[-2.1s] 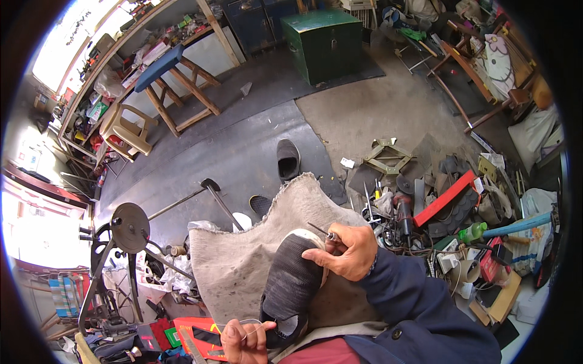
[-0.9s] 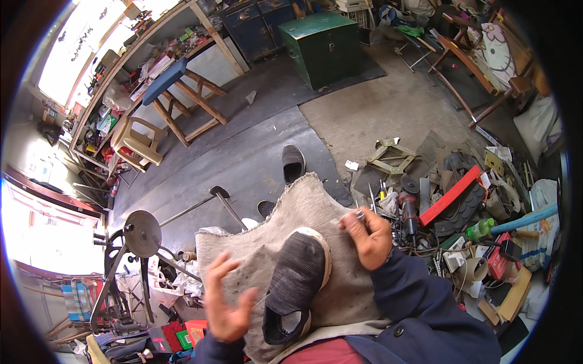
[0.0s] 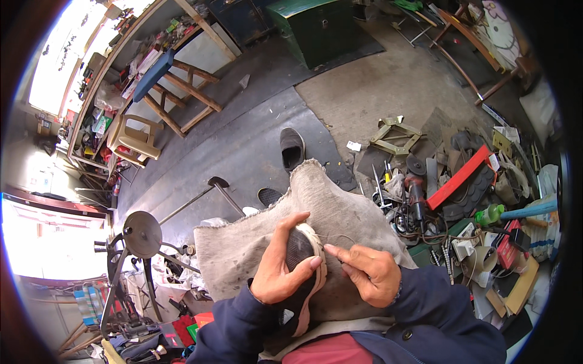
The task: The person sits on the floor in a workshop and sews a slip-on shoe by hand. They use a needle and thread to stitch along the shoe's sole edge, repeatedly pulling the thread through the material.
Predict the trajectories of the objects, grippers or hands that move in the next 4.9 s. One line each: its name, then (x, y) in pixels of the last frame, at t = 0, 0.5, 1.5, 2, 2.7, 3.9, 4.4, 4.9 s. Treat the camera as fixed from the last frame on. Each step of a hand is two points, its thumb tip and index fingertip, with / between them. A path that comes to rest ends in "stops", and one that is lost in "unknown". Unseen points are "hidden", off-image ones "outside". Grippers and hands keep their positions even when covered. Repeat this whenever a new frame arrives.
dark knit slip-on shoe with white sole: (302, 273) (307, 277) (306, 272) (314, 286) (331, 272) (342, 273) (346, 271) (347, 270)
stitching awl needle: (344, 258) (352, 240) (363, 234) (373, 253) (365, 230) (381, 249) (375, 252) (375, 252)
left hand: (319, 262)/(305, 214) (321, 253)/(319, 222) (311, 342)/(297, 312) (330, 316)/(333, 274) (340, 296)/(347, 273) (344, 298)/(353, 266) (347, 299)/(357, 269) (348, 304)/(361, 277)
right hand: (347, 269)/(329, 247) (358, 249)/(334, 246) (366, 244)/(347, 238) (375, 263)/(355, 254) (367, 236)/(355, 235) (372, 261)/(363, 254) (370, 260)/(363, 260) (364, 258)/(365, 258)

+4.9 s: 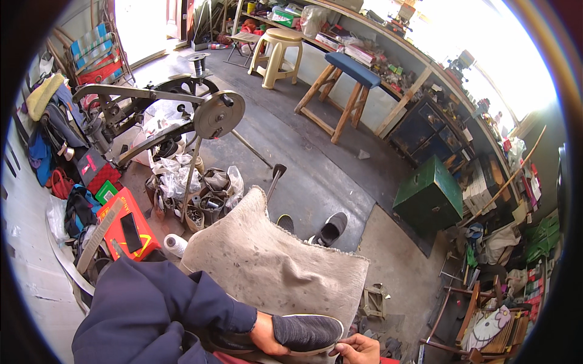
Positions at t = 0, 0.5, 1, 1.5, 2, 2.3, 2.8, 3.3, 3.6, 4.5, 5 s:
dark knit slip-on shoe with white sole: (296, 333) (315, 308) (309, 309) (308, 316) (318, 314) (315, 311) (311, 308) (310, 306) (311, 307) (308, 307) (297, 308)
stitching awl needle: (346, 345) (362, 322) (359, 324) (361, 330) (365, 329) (363, 324) (360, 326) (357, 328) (364, 342) (363, 320) (363, 325)
white sewing thread: hidden hidden (276, 326) (229, 296) (232, 297) (234, 297) (237, 298) (241, 298) (361, 329) (215, 286) (221, 263)
left hand: (282, 353)/(303, 346) (310, 339)/(336, 315) (281, 332)/(278, 326) (295, 348)/(298, 322) (331, 342)/(331, 324) (329, 341)/(329, 322) (332, 330)/(344, 310) (329, 330)/(341, 312) (326, 327)/(333, 309) (298, 338)/(308, 319) (163, 226)/(160, 228)
right hand: (336, 342)/(335, 342) (359, 321)/(359, 319) (357, 323)/(357, 320) (355, 330)/(354, 324) (362, 331)/(359, 330) (359, 326)/(360, 326) (355, 327)/(358, 327) (347, 324)/(360, 332) (368, 336)/(366, 328) (345, 316)/(357, 329) (340, 317)/(353, 326)

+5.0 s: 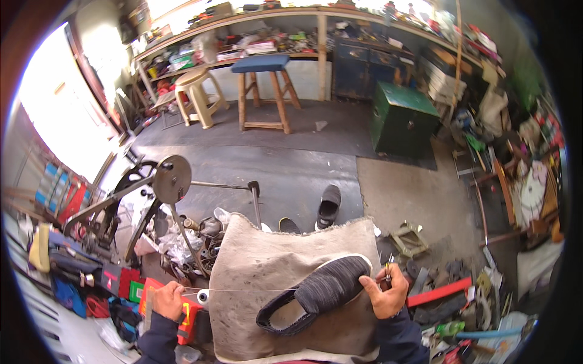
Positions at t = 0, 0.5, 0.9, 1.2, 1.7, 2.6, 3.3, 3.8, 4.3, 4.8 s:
dark knit slip-on shoe with white sole: (317, 292) (345, 290) (355, 284) (357, 284) (331, 310) (348, 298) (348, 299) (333, 291) stops
stitching awl needle: (388, 274) (380, 293) (377, 295) (381, 293) (395, 287) (367, 299) (382, 281) (400, 292) (391, 275) (393, 277)
white sewing thread: (241, 290) (373, 284) (369, 286) (372, 286) (380, 282) (372, 261) (368, 267) (387, 276) (378, 268) (262, 309)
left hand: (181, 287)/(180, 290) (357, 300)/(372, 268) (363, 285)/(370, 267) (365, 285)/(375, 266) (369, 282)/(372, 278) (363, 267)/(365, 262) (363, 267)/(367, 260) (302, 302)/(305, 266) (264, 318)/(272, 331) (218, 304)/(216, 306)
right hand: (361, 279)/(380, 281) (384, 291)/(376, 304) (387, 288)/(372, 310) (391, 287)/(377, 306) (399, 291)/(398, 281) (365, 297)/(364, 290) (371, 282)/(373, 268) (412, 280)/(395, 288) (382, 273)/(377, 284) (381, 274)/(378, 277)

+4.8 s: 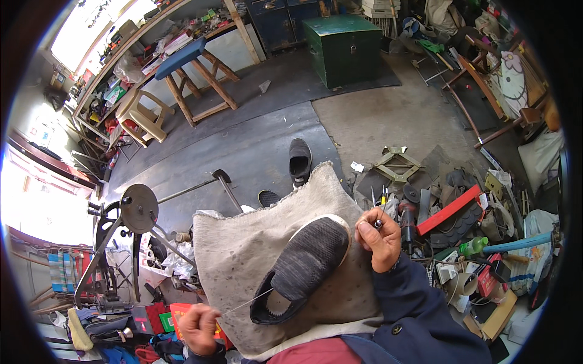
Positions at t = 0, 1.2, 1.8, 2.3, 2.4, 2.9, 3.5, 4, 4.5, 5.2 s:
dark knit slip-on shoe with white sole: (303, 268) (294, 267) (298, 268) (306, 257) (305, 261) (301, 260) (306, 279) (305, 276) (297, 278) (290, 261)
stitching awl needle: (377, 222) (364, 240) (369, 238) (366, 239) (371, 236) (344, 251) (362, 269) (375, 256) (372, 252) (377, 225)
white sewing thread: (244, 304) (270, 314) (229, 306) (238, 297) stops
left hand: (210, 311)/(212, 312) (213, 317)/(229, 331) (269, 329)/(259, 311) (331, 283)/(336, 247) (312, 273)/(319, 246) (296, 268)/(309, 247) (318, 312)/(326, 277) (326, 303)/(339, 284) (333, 290)/(342, 266) (338, 277)/(344, 245)
right hand: (361, 224)/(360, 227) (336, 246)/(349, 245) (343, 247)/(357, 241) (347, 247)/(354, 239) (355, 237)/(361, 227) (349, 257)/(339, 233) (370, 282)/(351, 265) (373, 267)/(360, 259) (368, 259)/(358, 249) (376, 230)/(373, 225)

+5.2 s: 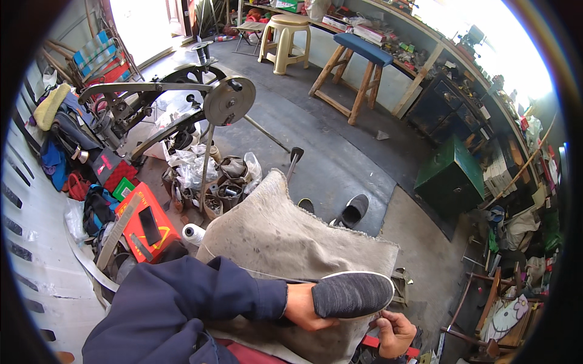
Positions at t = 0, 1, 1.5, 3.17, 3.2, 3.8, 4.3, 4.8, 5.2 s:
dark knit slip-on shoe with white sole: (339, 296) (330, 299) (332, 303) (335, 292) (334, 292) (330, 295) (325, 298) (320, 297) (342, 313)
stitching awl needle: (381, 318) (373, 320) (372, 325) (371, 314) (372, 315) (411, 338) (377, 309) (372, 312) (365, 335)
white sewing thread: (260, 274) (301, 288) (250, 274) (248, 274) (248, 274) (385, 316) (251, 279) (258, 274) (380, 312)
left hand: (330, 326)/(353, 309) (290, 287)/(287, 283) (311, 334)/(323, 307) (344, 316)/(351, 302) (344, 315)/(351, 301) (337, 300)/(348, 293) (290, 315)/(288, 309) (214, 244)/(216, 232) (357, 315)/(373, 317)
right hand: (378, 319)/(378, 315) (371, 321)/(372, 316) (369, 326)/(367, 320) (365, 314)/(371, 322) (364, 315)/(371, 324) (438, 343)/(415, 350) (353, 297)/(371, 306) (356, 303)/(364, 309) (369, 337)/(368, 310)

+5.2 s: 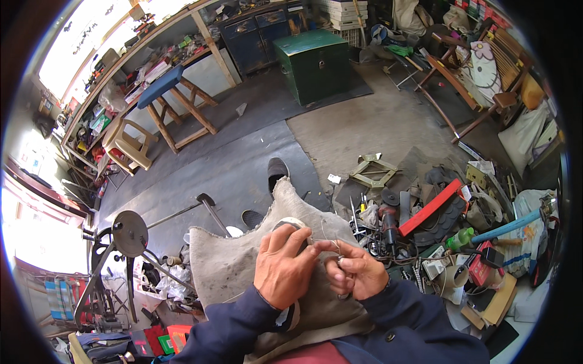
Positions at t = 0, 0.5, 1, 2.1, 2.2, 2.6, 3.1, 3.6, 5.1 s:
dark knit slip-on shoe with white sole: (291, 273) (294, 271) (291, 274) (284, 277) (283, 279) (281, 280) (282, 274) (281, 275) (289, 280)
stitching awl needle: (341, 262) (329, 233) (357, 238) (330, 268) (328, 270) (327, 267) (329, 267) (356, 220) (341, 259)
white sewing thread: (323, 237) (307, 235) (328, 234) (257, 320) (257, 325) (247, 325) (228, 310) stops
left hand: (312, 259)/(322, 248) (300, 240)/(299, 235) (290, 251)/(285, 233) (198, 326)/(213, 334) (210, 332)/(218, 339) (187, 334)/(198, 335) (298, 322)/(289, 297) (286, 280)/(290, 263) (304, 300)/(311, 281)
right hand: (343, 262)/(319, 245) (315, 235)/(316, 236) (355, 235)/(350, 245) (308, 266)/(318, 264) (309, 264)/(318, 265) (307, 262)/(316, 263) (309, 260)/(317, 262) (346, 233)/(345, 220) (342, 265)/(329, 260)

